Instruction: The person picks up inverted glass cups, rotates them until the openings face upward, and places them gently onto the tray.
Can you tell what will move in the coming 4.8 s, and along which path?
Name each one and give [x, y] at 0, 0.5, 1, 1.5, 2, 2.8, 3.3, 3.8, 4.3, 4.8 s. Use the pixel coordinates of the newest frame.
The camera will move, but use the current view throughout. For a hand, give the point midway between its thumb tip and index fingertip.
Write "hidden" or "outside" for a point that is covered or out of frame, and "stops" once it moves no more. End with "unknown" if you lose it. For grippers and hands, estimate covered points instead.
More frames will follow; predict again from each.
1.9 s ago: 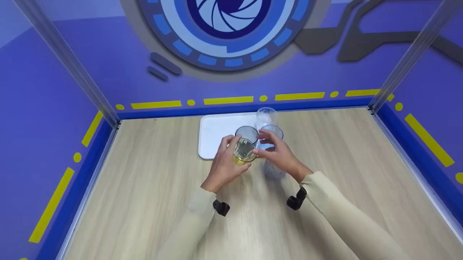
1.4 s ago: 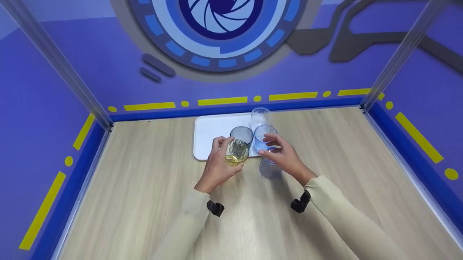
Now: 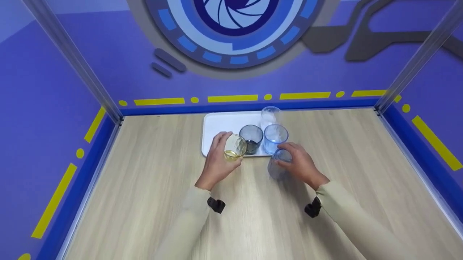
yellow glass cup: [234, 147] [230, 143] [228, 141] [227, 140] stops
left hand: [239, 149] [235, 145] [234, 143] [233, 142] [231, 139] [228, 140] stops

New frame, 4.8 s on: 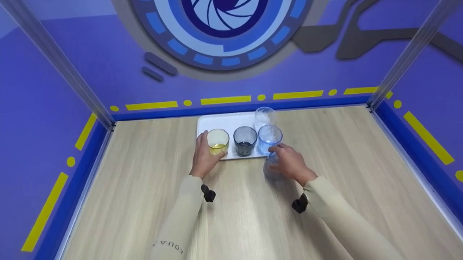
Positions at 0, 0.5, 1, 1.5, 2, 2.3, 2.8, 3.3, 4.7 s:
tall gray-blue glass cup: [274, 166] [272, 165] [267, 163] [265, 160] [266, 158] [265, 155] [261, 152] [258, 151] [261, 154]
left hand: [219, 143] [221, 144] [225, 146] [228, 149] [236, 152] [240, 152] [241, 155] [244, 157] [254, 159]
right hand: [271, 161] [273, 160] [271, 156] [268, 153] [269, 151] [270, 149] [266, 146] [263, 144] [273, 140]

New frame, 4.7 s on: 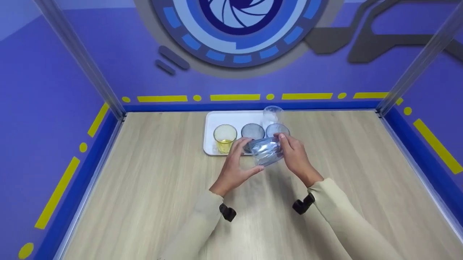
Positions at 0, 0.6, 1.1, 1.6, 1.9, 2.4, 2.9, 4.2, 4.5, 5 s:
tall gray-blue glass cup: [267, 151] [258, 150] [266, 147] [260, 135] [255, 134] [237, 132] [232, 130] [238, 120] [236, 119] [234, 119]
left hand: [260, 155] [252, 153] [263, 149] [258, 137] [253, 135] [238, 134] [232, 132] [239, 120] stops
right hand: [280, 138] [272, 137] [286, 136] [292, 137] [285, 139] [281, 138] [279, 137] stops

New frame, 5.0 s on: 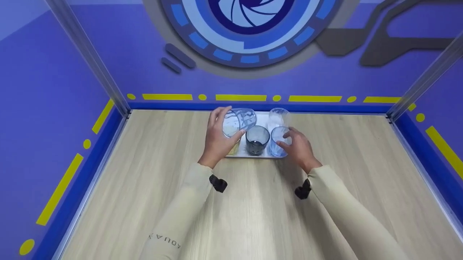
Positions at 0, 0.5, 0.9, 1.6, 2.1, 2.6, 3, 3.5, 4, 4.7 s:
tall gray-blue glass cup: [239, 121] [240, 120] [246, 118] stops
left hand: [241, 121] [243, 121] [249, 118] [248, 116] [249, 115] [248, 115] [250, 115] stops

